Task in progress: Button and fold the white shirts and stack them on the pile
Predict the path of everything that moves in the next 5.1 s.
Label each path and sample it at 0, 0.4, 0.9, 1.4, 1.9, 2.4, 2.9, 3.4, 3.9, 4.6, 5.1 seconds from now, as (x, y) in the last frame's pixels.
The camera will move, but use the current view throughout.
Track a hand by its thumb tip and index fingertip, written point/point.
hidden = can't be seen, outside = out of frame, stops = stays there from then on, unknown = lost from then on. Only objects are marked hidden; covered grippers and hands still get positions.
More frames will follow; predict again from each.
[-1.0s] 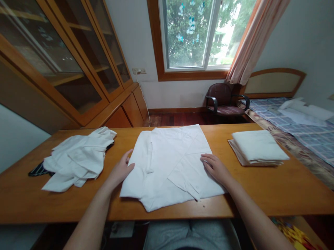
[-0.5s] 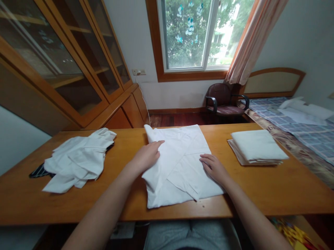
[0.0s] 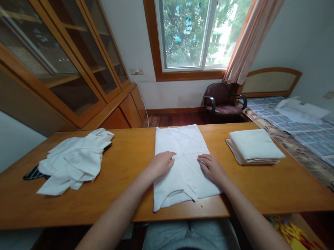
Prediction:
white button-up shirt: (183, 163) (183, 162) (180, 164) (178, 165) (174, 166) (176, 165) stops
left hand: (173, 160)/(176, 156) (158, 150)/(155, 143) (153, 151)/(151, 143) (157, 137)/(159, 134) (157, 135)/(157, 134) (160, 129)/(160, 130) (164, 132)/(164, 131) (163, 134)/(161, 129) (168, 145)/(170, 139) unknown
right hand: (201, 163)/(197, 161) (182, 177)/(179, 167) (180, 185)/(174, 170) (177, 189)/(172, 173) (173, 193)/(167, 176) (173, 190)/(165, 177) (177, 191)/(168, 178) (178, 197)/(171, 188) (173, 188)/(168, 178) (174, 208)/(164, 192) (180, 202)/(170, 187)

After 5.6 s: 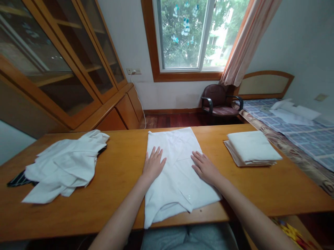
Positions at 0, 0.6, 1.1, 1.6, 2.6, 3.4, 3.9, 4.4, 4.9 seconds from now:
white button-up shirt: (177, 169) (174, 168) (174, 168) (173, 168) (165, 171) (173, 170) (177, 171) stops
left hand: (165, 159)/(164, 149) (161, 157)/(161, 148) (152, 155)/(152, 148) (143, 160)/(140, 153) (140, 158)/(137, 150) (166, 153)/(173, 146) (171, 159)/(175, 156) (160, 158)/(160, 152) (162, 159)/(163, 152)
right hand: (193, 166)/(190, 157) (195, 165)/(192, 157) (198, 163)/(194, 157) (200, 161)/(196, 158) (200, 162)/(195, 160) (200, 162)/(195, 160) (199, 162)/(195, 161) (180, 152)/(181, 145) (179, 148)/(178, 138)

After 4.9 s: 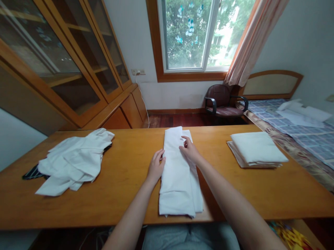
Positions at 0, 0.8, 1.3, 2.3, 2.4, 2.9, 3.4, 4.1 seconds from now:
white button-up shirt: (179, 169) (181, 169) (187, 172) (185, 172) (181, 167) (183, 172) (183, 170) (183, 163)
left hand: (164, 157)/(166, 151) (166, 161)/(167, 154) (178, 177)/(178, 179) (159, 156)/(159, 152) (155, 160)/(153, 158) (145, 172)/(143, 172) (146, 171)/(146, 166) (145, 158)/(145, 152)
right hand: (181, 147)/(181, 138) (186, 154)/(187, 145) (185, 158)/(178, 146) (206, 166)/(200, 160) (204, 158)/(200, 151) (216, 158)/(218, 155) (219, 151)/(222, 152) (213, 145)/(214, 142)

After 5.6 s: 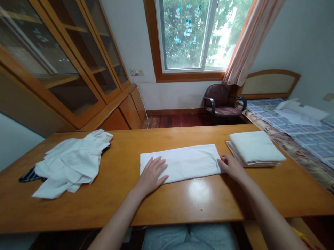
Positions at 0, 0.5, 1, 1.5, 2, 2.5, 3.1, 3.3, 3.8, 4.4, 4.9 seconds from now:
white button-up shirt: (181, 163) (179, 163) (174, 159) (173, 159) (172, 159) (172, 158) (170, 158) stops
left hand: (166, 175)/(166, 167) (151, 178)/(157, 177) (146, 174)/(151, 172) (146, 174)/(150, 172) (144, 173)/(149, 172) (142, 170)/(147, 170) (141, 173)/(148, 170) (149, 174)/(155, 169) (160, 171)/(163, 172) stops
right hand: (219, 160)/(220, 157) (221, 171)/(222, 165) (216, 168)/(218, 171) (210, 169)/(211, 172) (210, 170)/(214, 172) (213, 168)/(216, 171) (211, 166)/(214, 168) (210, 169)/(212, 170) (212, 169)/(212, 171) (211, 168)/(214, 166) (213, 165)/(215, 158)

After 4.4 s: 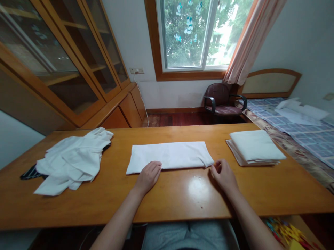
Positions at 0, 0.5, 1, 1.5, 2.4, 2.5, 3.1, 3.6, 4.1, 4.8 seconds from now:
left hand: (160, 169)/(163, 169) (158, 169)/(162, 169) (156, 170)/(161, 169) (159, 170)/(164, 169) (159, 171)/(162, 171) (161, 171)/(163, 169) (163, 158)/(161, 148) (155, 155)/(152, 147) (155, 155)/(152, 147) (146, 154)/(143, 146)
right hand: (212, 166)/(215, 164) (214, 163)/(215, 156) (208, 165)/(207, 156) (207, 165)/(203, 156) (214, 158)/(205, 150) (210, 156)/(203, 148) (186, 157)/(187, 147) (203, 153)/(202, 146) (176, 150)/(178, 142) (193, 149)/(194, 141)

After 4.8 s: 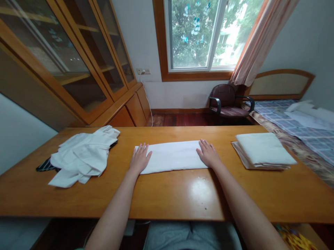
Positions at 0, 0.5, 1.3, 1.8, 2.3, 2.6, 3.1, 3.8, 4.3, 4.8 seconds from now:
white button-up shirt: (173, 156) (176, 160) (176, 159) (176, 159) (178, 157) (177, 156) (189, 167) stops
left hand: (151, 152)/(148, 145) (154, 155)/(151, 147) (146, 149)/(144, 143) (139, 149)/(141, 145) (146, 151)/(148, 148) (148, 161)/(150, 157) (172, 194)/(175, 194) (171, 184)/(177, 181) (168, 183)/(177, 181) (175, 190)/(185, 183)

